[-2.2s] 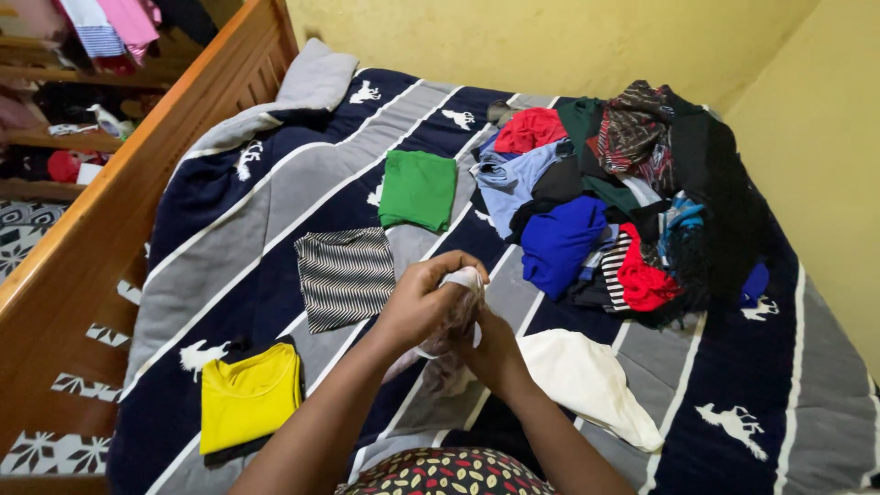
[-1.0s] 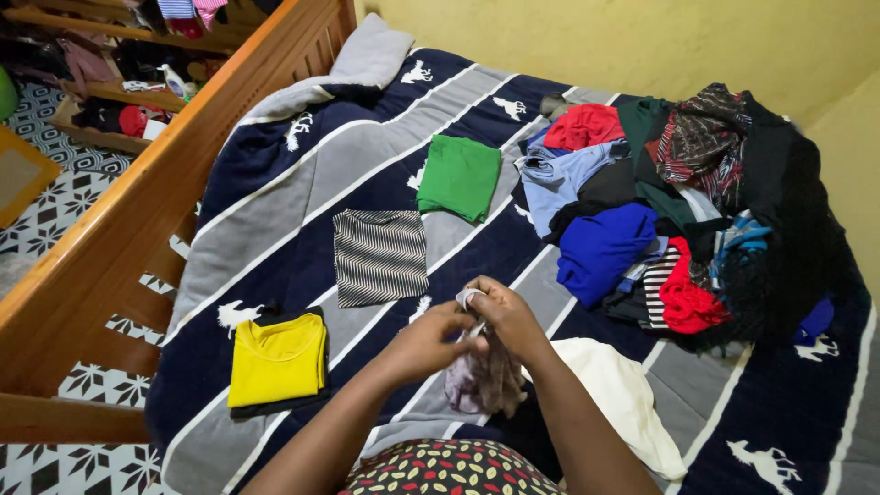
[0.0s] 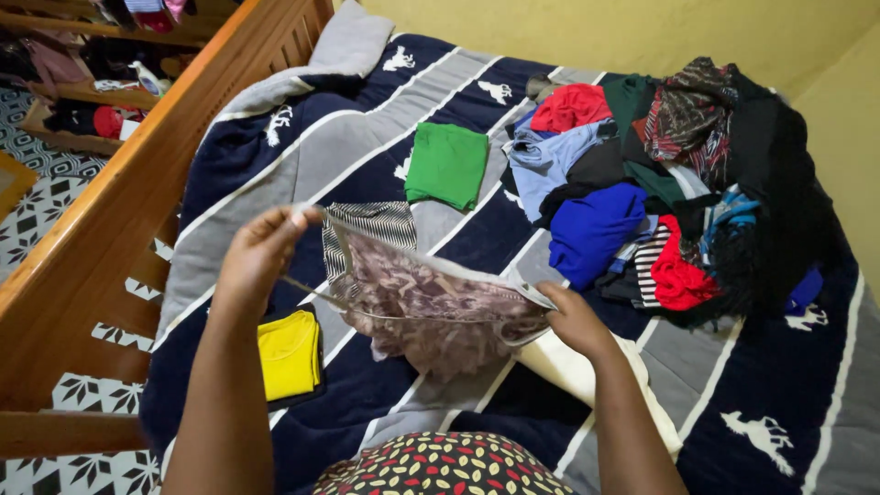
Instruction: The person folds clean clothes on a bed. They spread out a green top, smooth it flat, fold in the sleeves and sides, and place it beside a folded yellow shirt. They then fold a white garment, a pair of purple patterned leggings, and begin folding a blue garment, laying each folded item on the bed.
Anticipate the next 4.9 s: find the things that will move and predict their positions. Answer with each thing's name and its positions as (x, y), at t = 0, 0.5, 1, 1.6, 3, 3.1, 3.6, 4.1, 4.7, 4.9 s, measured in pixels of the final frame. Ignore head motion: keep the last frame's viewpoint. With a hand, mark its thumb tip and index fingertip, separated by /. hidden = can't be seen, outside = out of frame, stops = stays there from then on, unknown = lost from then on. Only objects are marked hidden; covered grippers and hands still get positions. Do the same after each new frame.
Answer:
purple patterned camisole: (433, 309) (436, 356) (438, 358) (438, 358) (438, 358) (438, 358) (438, 358) (438, 358) (444, 366) (452, 350)
white garment: (612, 378) (612, 378) (612, 378) (592, 376) (763, 369) stops
left hand: (303, 221)/(314, 221) (342, 384)/(339, 381) (466, 414)/(464, 383) (581, 413)/(573, 362) (454, 462)/(470, 420) (448, 464)/(468, 423) outside/(461, 466) (420, 461)/(436, 423) (399, 403)/(399, 393) (409, 383)/(402, 368)
right hand: (551, 316)/(535, 292) (541, 364)/(534, 362) (509, 386)/(508, 380) (602, 379)/(601, 377) (484, 483)/(468, 429) (489, 474)/(468, 429) outside/(487, 473) (472, 446)/(464, 432) (504, 397)/(503, 396) (520, 362)/(515, 361)

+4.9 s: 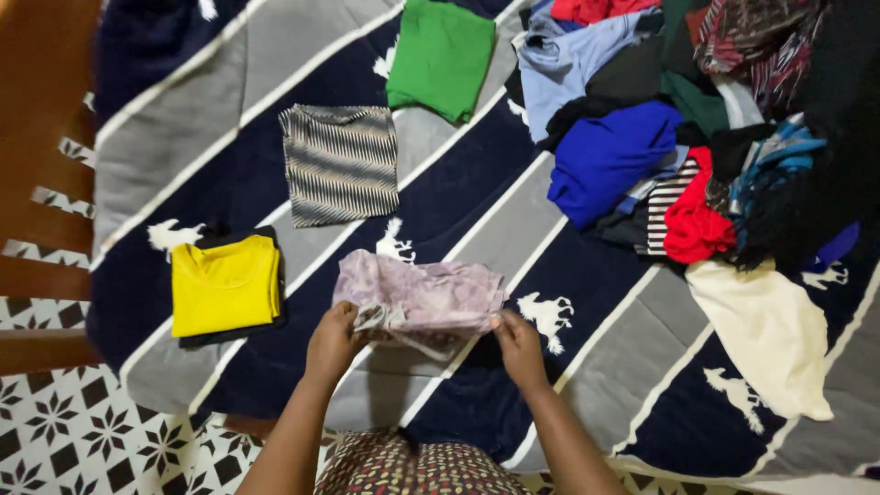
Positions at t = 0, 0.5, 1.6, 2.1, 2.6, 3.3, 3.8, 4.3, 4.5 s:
purple patterned camisole: (419, 298) (412, 286) (387, 295) (382, 269) (370, 272) (364, 289) (351, 299) (363, 301) (370, 293)
left hand: (366, 334)/(360, 317) (362, 256)/(374, 225) (214, 165)/(232, 131) (182, 114)/(214, 137) (229, 147)/(280, 166) (168, 106)/(212, 103) (161, 178)/(179, 151) (198, 217)/(197, 215) (106, 153)/(161, 168)
right hand: (493, 321)/(488, 317) (443, 315)/(487, 264) (489, 298)/(511, 252) (498, 304)/(509, 259) (496, 272)/(507, 261) (563, 225)/(524, 221) (549, 246)/(540, 235) (531, 273)/(519, 264) (616, 238)/(584, 246)

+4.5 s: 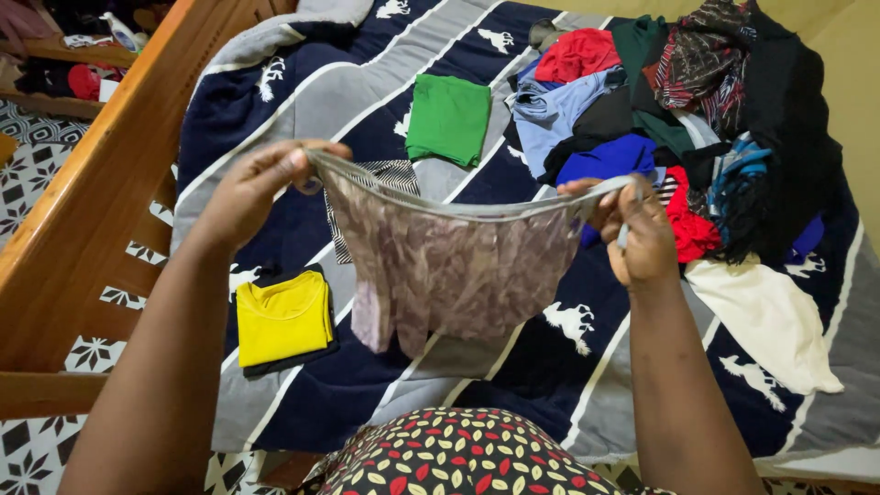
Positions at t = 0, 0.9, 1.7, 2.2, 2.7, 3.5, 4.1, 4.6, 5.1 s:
purple patterned camisole: (451, 268) (455, 255) (445, 259) (453, 249) (454, 263) (471, 238) (476, 238) (475, 226) (466, 285)
left hand: (305, 163)/(325, 176) (311, 119)/(326, 138) (445, 146)/(468, 125) (458, 197)/(481, 155) (454, 208)/(479, 156) (411, 134)/(407, 89) (433, 114)/(428, 85) (419, 297)/(429, 289) (406, 412)/(427, 397)
right hand: (631, 192)/(610, 204) (636, 168)/(615, 178) (521, 173)/(503, 172) (492, 190)/(470, 174) (475, 231)/(480, 207) (513, 235)/(531, 216) (545, 182)/(526, 157) (527, 293)/(496, 277) (488, 394)/(472, 384)

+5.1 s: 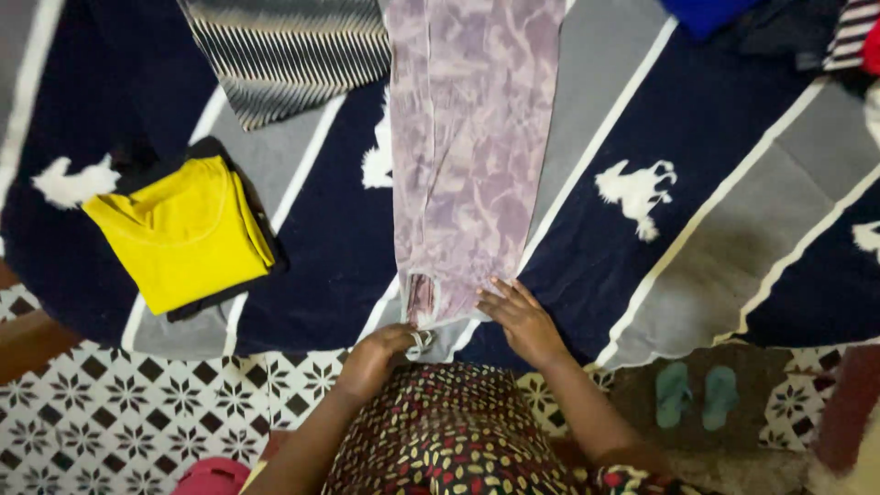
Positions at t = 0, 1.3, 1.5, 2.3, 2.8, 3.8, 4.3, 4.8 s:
purple patterned camisole: (470, 151) (457, 151) (459, 138) (451, 138) (464, 137) (454, 151) (455, 140) (460, 56)
left hand: (395, 361)/(421, 341) (416, 261)/(408, 258) (421, 263)/(413, 259) (400, 255)/(396, 249) (418, 299)/(403, 301) (407, 292)/(437, 248) (424, 278)/(451, 257) (404, 32)/(428, 54)
right hand: (505, 318)/(483, 306) (435, 18)/(443, 6) outside unknown

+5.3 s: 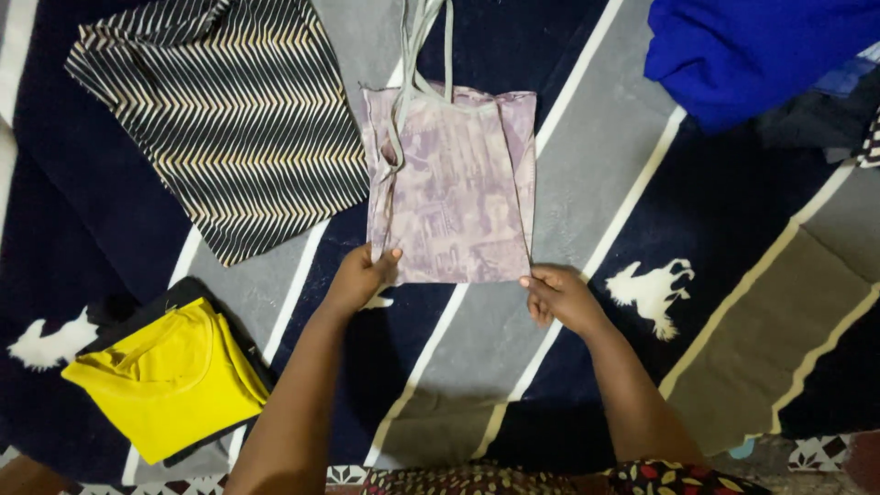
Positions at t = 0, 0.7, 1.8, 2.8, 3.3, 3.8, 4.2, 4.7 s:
purple patterned camisole: (451, 190) (448, 285) (451, 344) (461, 284) (448, 311) (264, 392) (150, 403) (188, 364)
left hand: (400, 252)/(398, 264) (392, 352)/(384, 333) (387, 435)/(415, 408) (419, 313)/(413, 302) (422, 350)/(430, 325) (239, 476)/(251, 422) (136, 483)/(155, 428) (150, 426)/(160, 397)
right hand: (521, 279)/(527, 297) (517, 372)/(526, 383) (525, 437)/(487, 418) (562, 328)/(523, 327) (505, 352)/(465, 318) (297, 404)/(275, 373) (184, 445)/(167, 409) (251, 388)/(250, 376)

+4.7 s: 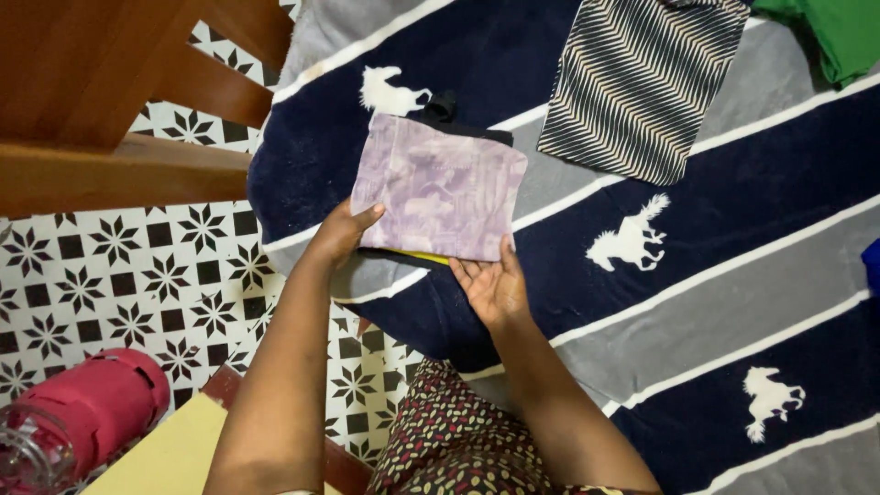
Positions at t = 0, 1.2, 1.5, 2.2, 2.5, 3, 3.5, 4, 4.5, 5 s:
royal blue garment: (873, 265) (873, 265) (873, 265) (873, 265) (873, 265) (873, 265) (873, 265) outside (713, 358) (750, 382)
left hand: (383, 208)/(385, 194) (434, 188)/(425, 132) (424, 200)/(406, 148) (648, 423)/(695, 387) outside outside outside outside (781, 422)/(754, 366) outside/(861, 481)
right hand: (502, 242)/(473, 234) (431, 213)/(456, 161) (476, 257)/(506, 215) (655, 410)/(702, 377) outside/(779, 481) (827, 462)/outside outside outside (795, 483)/(807, 471) outside

